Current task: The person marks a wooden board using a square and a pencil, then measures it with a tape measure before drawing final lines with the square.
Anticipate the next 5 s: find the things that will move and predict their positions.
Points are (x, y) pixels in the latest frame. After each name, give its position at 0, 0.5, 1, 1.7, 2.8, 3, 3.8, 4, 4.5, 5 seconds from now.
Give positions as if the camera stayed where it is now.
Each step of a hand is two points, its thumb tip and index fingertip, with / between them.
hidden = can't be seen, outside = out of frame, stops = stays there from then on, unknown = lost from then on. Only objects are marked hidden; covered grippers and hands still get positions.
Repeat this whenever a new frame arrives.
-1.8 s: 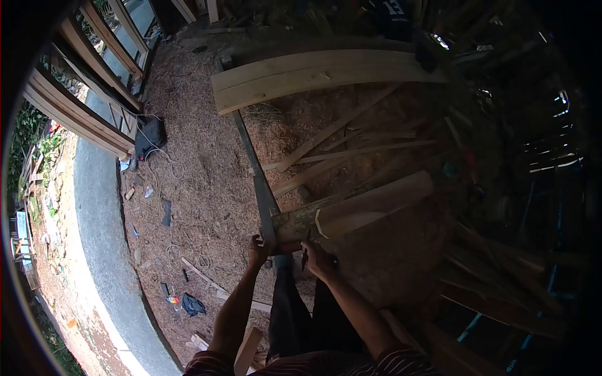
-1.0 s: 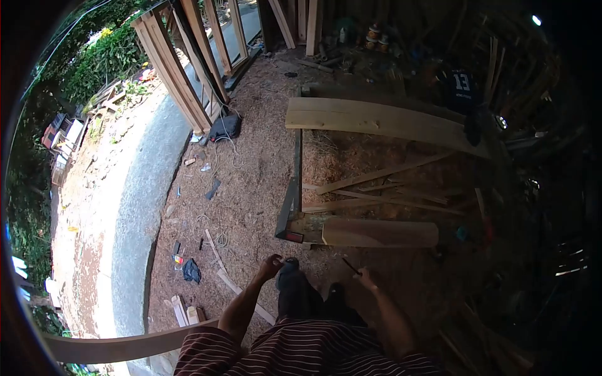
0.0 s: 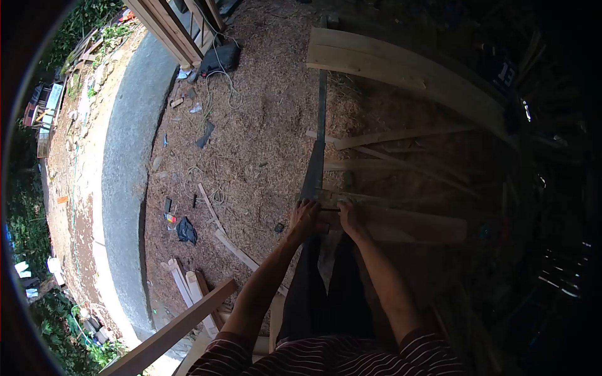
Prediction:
short wooden board: (404, 226) (404, 226) (410, 227) (417, 232) (417, 224) (417, 221) (422, 221) stops
left hand: (322, 223)/(320, 208) (318, 224)/(318, 204) (328, 223)/(330, 203) (363, 248)/(371, 214) (378, 223)/(378, 216) (374, 216)/(375, 211) (369, 230)/(376, 211) (371, 228)/(378, 211) (370, 238)/(363, 217) (322, 265)/(320, 266)
right hand: (340, 208)/(339, 205) (336, 204)/(334, 198) (404, 226)/(410, 215) (425, 248)/(419, 221) (436, 233)/(429, 215) (432, 232)/(430, 212) (439, 228)/(436, 211) (438, 227)/(435, 210) (430, 233)/(435, 214) (429, 277)/(428, 272)

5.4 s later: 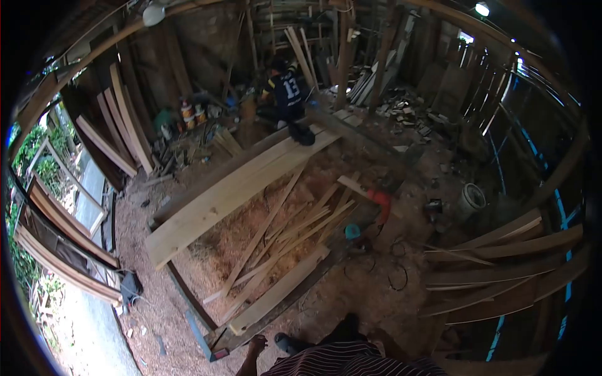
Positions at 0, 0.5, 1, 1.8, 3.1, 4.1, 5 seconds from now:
teal and pink tape measure: (353, 231) (353, 231) (353, 231) (351, 237) (321, 291) (264, 322) (251, 312)
left hand: (265, 336)/(265, 335) (320, 302)/(316, 298) (343, 253)/(343, 255) (347, 245)/(347, 247) (315, 297)/(311, 299) (251, 332)/(251, 332) (219, 328)/(224, 328)
right hand: (363, 333)/(361, 330) (413, 318)/(413, 322) (392, 271)/(396, 265) (358, 242)/(347, 228) (333, 300)/(316, 298) (270, 332)/(254, 324) (247, 318)/(242, 312)

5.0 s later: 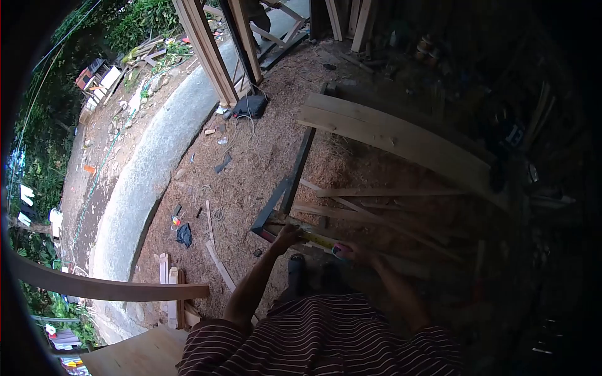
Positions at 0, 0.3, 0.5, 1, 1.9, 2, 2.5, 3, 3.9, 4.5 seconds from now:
teal and pink tape measure: (341, 250) (332, 246) (329, 246) (335, 244) (341, 246) (340, 246) (339, 247) (338, 251) (338, 251) (336, 246)
left hand: (301, 227)/(304, 230) (294, 227)/(294, 226) (294, 231)/(294, 228) (296, 230)/(296, 229) (298, 234)/(297, 232) (298, 233)/(297, 232) (297, 234)/(296, 233) (297, 233)/(297, 232) (303, 242)/(301, 239) (304, 230)/(298, 226)
right hand: (337, 255)/(335, 242) (327, 251)/(331, 239) (323, 252)/(328, 240) (328, 249)/(332, 239) (333, 251)/(336, 243) (333, 251)/(336, 245) (331, 251)/(333, 243) (331, 251)/(334, 245) stops

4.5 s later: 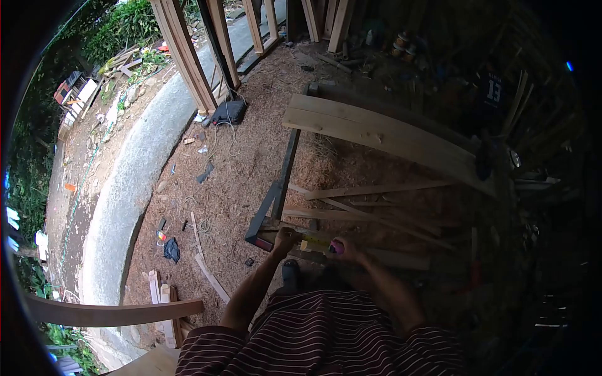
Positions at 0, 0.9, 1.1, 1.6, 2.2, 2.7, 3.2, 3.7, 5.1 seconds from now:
left hand: (301, 235)/(294, 231) (297, 237)/(288, 233) (297, 241)/(283, 238) (309, 257)/(313, 242) stops
right hand: (329, 258)/(332, 242) (319, 250)/(327, 241) (319, 249)/(328, 240) (318, 249)/(328, 243) (321, 249)/(331, 241) (322, 248)/(332, 240) (322, 246)/(331, 242) (325, 247)/(334, 243) (328, 239)/(333, 240)

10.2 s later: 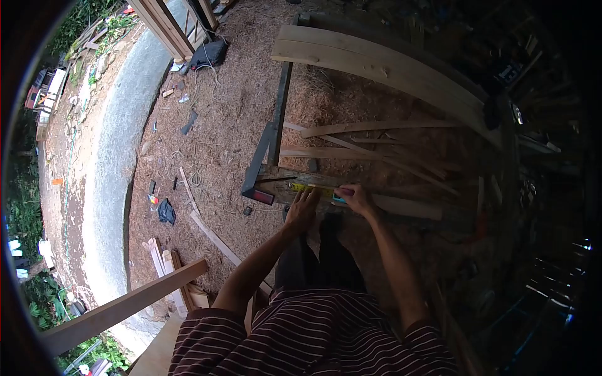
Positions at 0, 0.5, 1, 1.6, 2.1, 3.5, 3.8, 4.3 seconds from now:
dark pencil: (277, 179) (277, 179) (277, 179) (277, 179) (277, 179) (302, 157) (340, 155) (353, 191)
left hand: (312, 209)/(318, 193) (313, 208)/(319, 195) (311, 207)/(318, 195) (311, 207)/(317, 195) (307, 209)/(313, 192) (293, 164)/(294, 161) (318, 169)/(325, 158) (310, 209)/(317, 193)
right hand: (336, 191)/(340, 188) (336, 191)/(343, 187) (336, 192)/(342, 188) (335, 192)/(341, 190) (336, 189)/(346, 183) (309, 159)/(307, 155) (350, 163)/(351, 157) (366, 184)/(364, 178)

